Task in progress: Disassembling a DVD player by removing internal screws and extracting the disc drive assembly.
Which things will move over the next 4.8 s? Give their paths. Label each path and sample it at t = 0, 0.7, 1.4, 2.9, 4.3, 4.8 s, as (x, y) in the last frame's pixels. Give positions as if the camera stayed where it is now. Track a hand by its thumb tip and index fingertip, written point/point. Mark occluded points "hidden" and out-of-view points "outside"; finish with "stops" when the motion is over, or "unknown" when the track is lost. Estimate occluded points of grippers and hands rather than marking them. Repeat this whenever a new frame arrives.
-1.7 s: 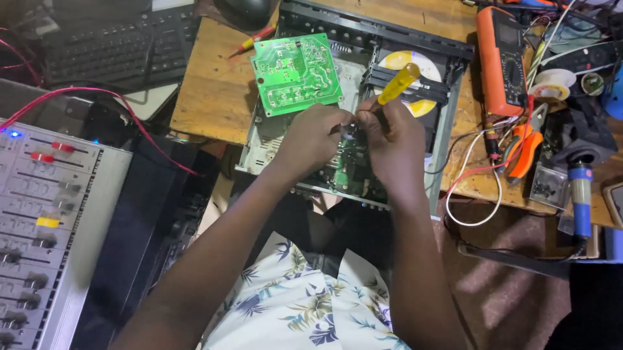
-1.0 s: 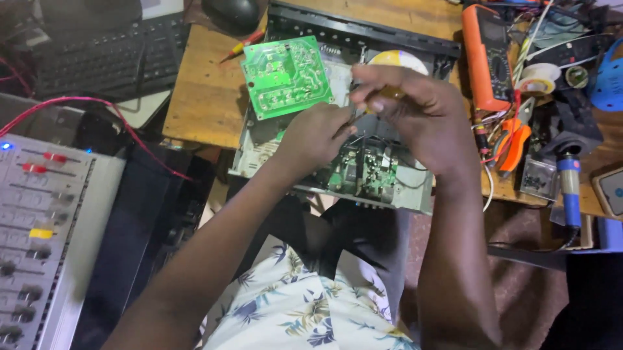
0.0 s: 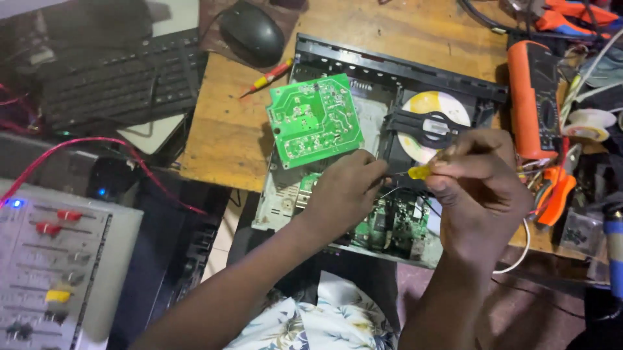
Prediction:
yellow-handled screwdriver: (419, 172) (410, 197) (425, 170) (432, 166) (453, 168) (571, 208)
left hand: (383, 180)/(375, 179) (384, 191)/(384, 184) (375, 191)/(374, 181) (373, 185)/(376, 184) (356, 181)/(364, 179) (359, 169)/(357, 176)
right hand: (427, 175)/(440, 164) (388, 188)/(401, 172) (399, 189)/(404, 175) (413, 178)/(405, 170) (432, 178)/(426, 167) (547, 207)/(566, 197)

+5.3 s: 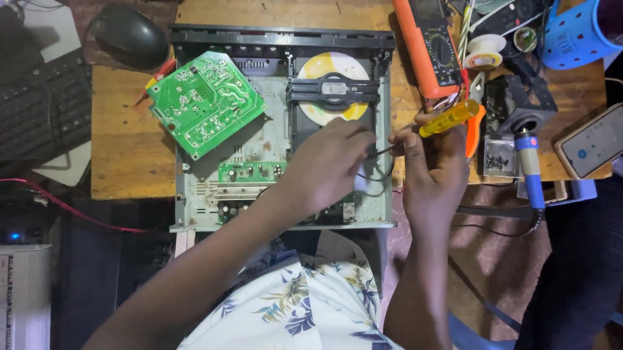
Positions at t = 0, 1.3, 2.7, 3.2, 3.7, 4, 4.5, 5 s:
yellow-handled screwdriver: (431, 127) (426, 130) (434, 140) (423, 143) (419, 134) (421, 136) (423, 141) (410, 136)
left hand: (363, 157)/(368, 149) (385, 151)/(388, 153) (390, 157)/(385, 167) (397, 154)/(384, 151) (333, 186)/(361, 154) (334, 186)/(360, 155) (338, 185)/(360, 155) (339, 188)/(361, 155)
right hand: (418, 134)/(420, 121) (406, 135)/(417, 121) (422, 147)/(421, 114) (435, 139)/(440, 126) (393, 140)/(407, 132) (390, 147)/(400, 137) (389, 146)/(402, 137) (388, 147)/(392, 137)

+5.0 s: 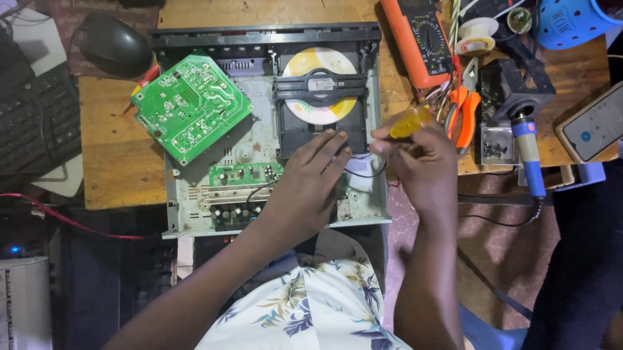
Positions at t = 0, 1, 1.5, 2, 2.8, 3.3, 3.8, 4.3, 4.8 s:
yellow-handled screwdriver: (400, 130) (440, 112) (424, 38) (436, 41) (396, 43) stops
left hand: (332, 186)/(352, 152) (338, 151)/(345, 148) (300, 144)/(282, 123) (296, 144)/(279, 110) (345, 94)/(347, 79) (380, 76)/(377, 84) (385, 79)/(374, 88) (384, 73)/(378, 83) (384, 75)/(372, 89)
right hand: (378, 142)/(381, 131) (408, 123)/(400, 114) (404, 54)/(398, 49) (420, 53)/(408, 49) (382, 60)/(388, 63) (408, 5)/(417, 4) (391, 17)/outside outside (396, 3)/(400, 9)

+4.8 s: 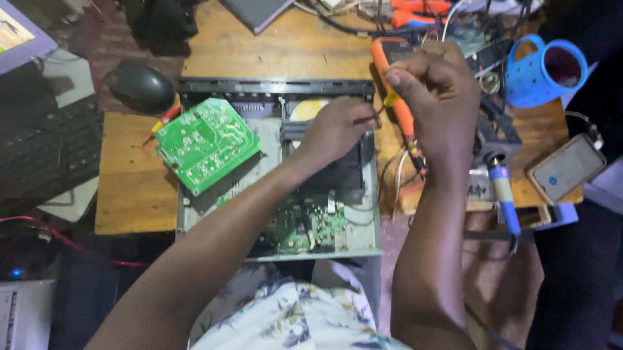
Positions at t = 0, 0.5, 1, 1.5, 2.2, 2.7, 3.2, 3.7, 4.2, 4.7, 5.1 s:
yellow-handled screwdriver: (391, 98) (394, 100) (385, 98) (395, 100) (396, 100) (425, 100) (417, 105) (416, 106) (414, 104) (423, 101) (341, 101)
left hand: (379, 122)/(368, 132) (380, 117)/(366, 124) (360, 127)/(369, 113) (350, 143)/(355, 119) (351, 143)/(355, 118) (348, 142)/(355, 120) (330, 147)/(338, 123) (302, 162)/(287, 117) (300, 159)/(285, 117) (298, 151)/(288, 115) (279, 146)/(284, 144)
right hand: (389, 71)/(393, 75) (422, 84)/(403, 63) (358, 105)/(376, 95) (369, 111)/(380, 113) (380, 113)/(380, 104) (399, 106)/(397, 97) (395, 111)/(390, 104) (394, 111)/(389, 106) (395, 107)/(389, 103) (400, 104)/(393, 99) (314, 114)/(307, 107)

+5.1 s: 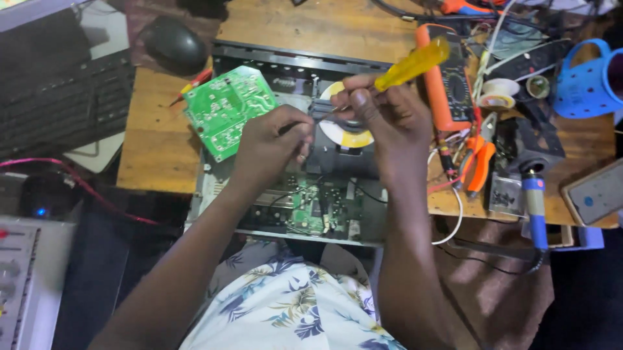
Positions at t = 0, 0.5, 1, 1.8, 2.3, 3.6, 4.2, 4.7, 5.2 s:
yellow-handled screwdriver: (386, 82) (329, 57) (326, 61) (314, 75) (301, 74) (300, 73) (310, 73) (318, 81) (313, 74)
left hand: (308, 124)/(314, 123) (311, 155)/(306, 137) (312, 156)/(303, 148) (305, 113)/(306, 105) (319, 101)/(305, 111) (295, 120)/(299, 106) (301, 122)/(306, 109) (304, 126)/(301, 119) (291, 138)/(288, 131)
right hand: (355, 92)/(348, 84) (309, 62)/(311, 60) (306, 67)/(307, 62) (299, 83)/(300, 82) (287, 56)/(299, 51) (308, 62)/(297, 42) (299, 94)/(293, 83) (300, 90)/(304, 81) (298, 99)/(299, 81)

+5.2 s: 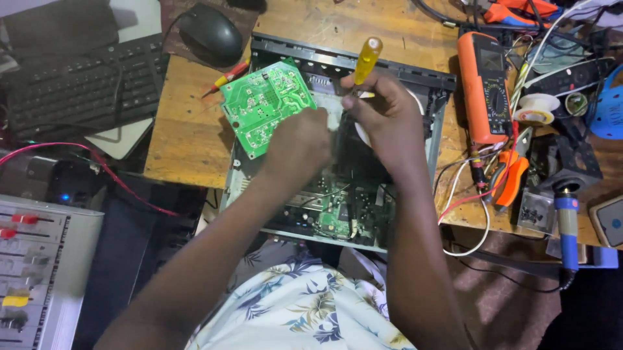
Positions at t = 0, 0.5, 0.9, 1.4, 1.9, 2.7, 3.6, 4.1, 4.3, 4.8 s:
yellow-handled screwdriver: (362, 74) (373, 68) (368, 69) (386, 64) (435, 164) (437, 189) (449, 190) (471, 187) (477, 180) (468, 180)
black disc drive assembly with disc: (382, 130) (382, 130) (382, 130) (382, 130) (389, 130) (388, 156) (391, 136) (424, 142) (427, 143) (403, 145)
left hand: (324, 136)/(321, 130) (326, 117)/(328, 111) (332, 120)/(333, 120) (328, 119)/(332, 108) (350, 157)/(350, 130) (359, 180)/(340, 152) (372, 139)/(357, 103) (398, 173)/(384, 133) (405, 206)/(397, 140) (358, 187)/(384, 141)
right hand: (343, 99)/(347, 80) (359, 83)/(348, 72) (358, 85)/(346, 77) (370, 77)/(361, 70) (434, 184)/(430, 154) (414, 182)/(406, 162) (426, 181)/(431, 166) (445, 172)/(439, 152) (455, 157)/(445, 140) (436, 171)/(428, 162)

